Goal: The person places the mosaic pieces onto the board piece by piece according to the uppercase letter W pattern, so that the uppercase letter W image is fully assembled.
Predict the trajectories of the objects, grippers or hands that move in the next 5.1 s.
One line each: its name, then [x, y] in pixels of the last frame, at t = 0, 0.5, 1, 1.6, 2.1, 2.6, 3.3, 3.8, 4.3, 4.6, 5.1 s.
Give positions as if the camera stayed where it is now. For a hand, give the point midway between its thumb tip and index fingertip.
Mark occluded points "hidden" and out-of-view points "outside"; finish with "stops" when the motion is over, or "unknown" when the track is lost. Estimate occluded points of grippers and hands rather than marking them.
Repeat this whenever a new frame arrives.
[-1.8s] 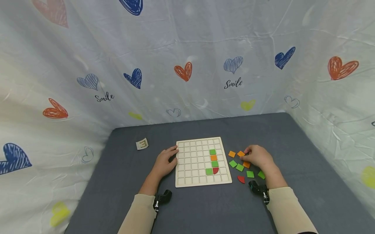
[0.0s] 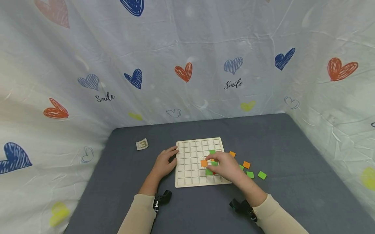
orange square tile: [204, 163] [202, 173] stops
green square tile: [233, 165] [233, 165] [233, 165] [233, 165] [233, 163] [231, 162] [231, 162] [232, 153] [223, 150] [207, 154] [200, 165]
right hand: [205, 165] [203, 174] [202, 173] [225, 159] [233, 165] [232, 163] [232, 161] [234, 153] [225, 151] [208, 156] [201, 165]

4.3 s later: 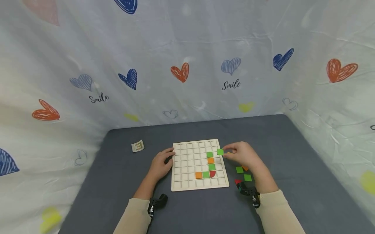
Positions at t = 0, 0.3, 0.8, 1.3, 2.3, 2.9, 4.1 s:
green square tile: [220, 152] [204, 157] [197, 167] stops
orange square tile: [229, 156] [229, 156] [229, 156] [229, 156] [229, 155] [230, 154] [196, 158]
right hand: [222, 153] [205, 159] [198, 168] [199, 167] [229, 154] [231, 156] [196, 159]

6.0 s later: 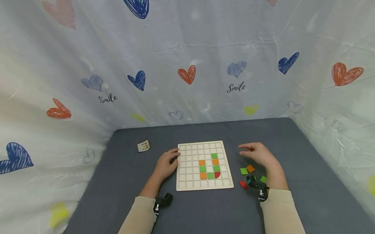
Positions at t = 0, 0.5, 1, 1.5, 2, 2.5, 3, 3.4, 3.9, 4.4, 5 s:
green square tile: [264, 179] [264, 179] [264, 179] [265, 179] [266, 173] [252, 160] [234, 154] [218, 156] [200, 167] [196, 177] [196, 176]
right hand: [239, 150] [255, 159] [264, 180] [264, 181] [266, 176] [252, 162] [235, 156] [218, 158] [198, 169] [196, 178] [195, 178]

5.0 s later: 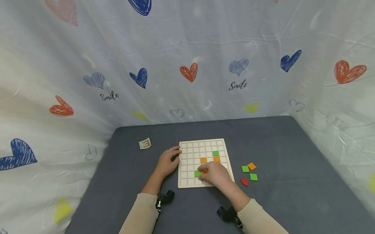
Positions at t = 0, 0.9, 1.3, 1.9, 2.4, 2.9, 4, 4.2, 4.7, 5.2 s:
red quarter-circle tile: [244, 182] [244, 182] [244, 182] [244, 182] [241, 173] [230, 160] [195, 165] [192, 169] [190, 174] [190, 174]
right hand: [197, 175] [225, 158] [239, 170] [244, 185] [242, 175] [231, 162] [195, 167] [192, 171] [190, 176] [189, 176]

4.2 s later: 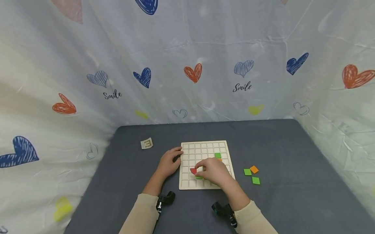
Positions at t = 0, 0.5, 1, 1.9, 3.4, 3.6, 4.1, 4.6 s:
right hand: [194, 173] [191, 178] [190, 177] [196, 169] [247, 171] [246, 172] [246, 169] [245, 169]

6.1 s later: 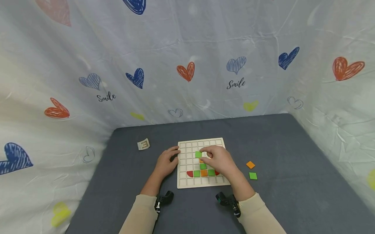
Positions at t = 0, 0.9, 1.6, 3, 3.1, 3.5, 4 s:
green square tile: [199, 155] [190, 167] stops
right hand: [198, 156] [189, 167] [189, 168] [235, 148] [240, 149] [250, 162] [250, 164]

